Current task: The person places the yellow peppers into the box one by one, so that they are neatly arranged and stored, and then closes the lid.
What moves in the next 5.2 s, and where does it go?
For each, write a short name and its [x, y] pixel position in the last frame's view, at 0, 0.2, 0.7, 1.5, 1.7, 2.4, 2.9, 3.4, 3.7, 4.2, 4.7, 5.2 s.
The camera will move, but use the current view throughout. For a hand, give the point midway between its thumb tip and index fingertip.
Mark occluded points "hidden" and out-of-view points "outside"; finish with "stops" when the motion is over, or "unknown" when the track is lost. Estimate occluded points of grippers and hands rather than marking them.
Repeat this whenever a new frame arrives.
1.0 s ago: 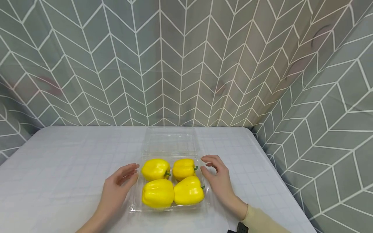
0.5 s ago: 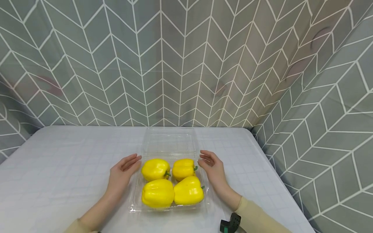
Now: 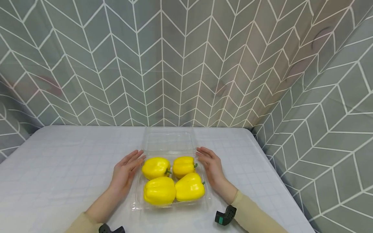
clear plastic clamshell box: [171, 172] [171, 173] [171, 172] [171, 169] [171, 169] [171, 171] [171, 176] [171, 179] [171, 180] [171, 181] [172, 182] [171, 176]
left hand: [135, 155] [135, 155] [136, 155] [136, 154] [136, 154] [138, 154] [138, 155] [136, 154] [137, 158] [132, 176] [132, 191] [132, 187]
right hand: [199, 153] [199, 153] [199, 153] [200, 151] [200, 152] [199, 152] [199, 154] [201, 153] [200, 157] [204, 172] [207, 183] [205, 182]

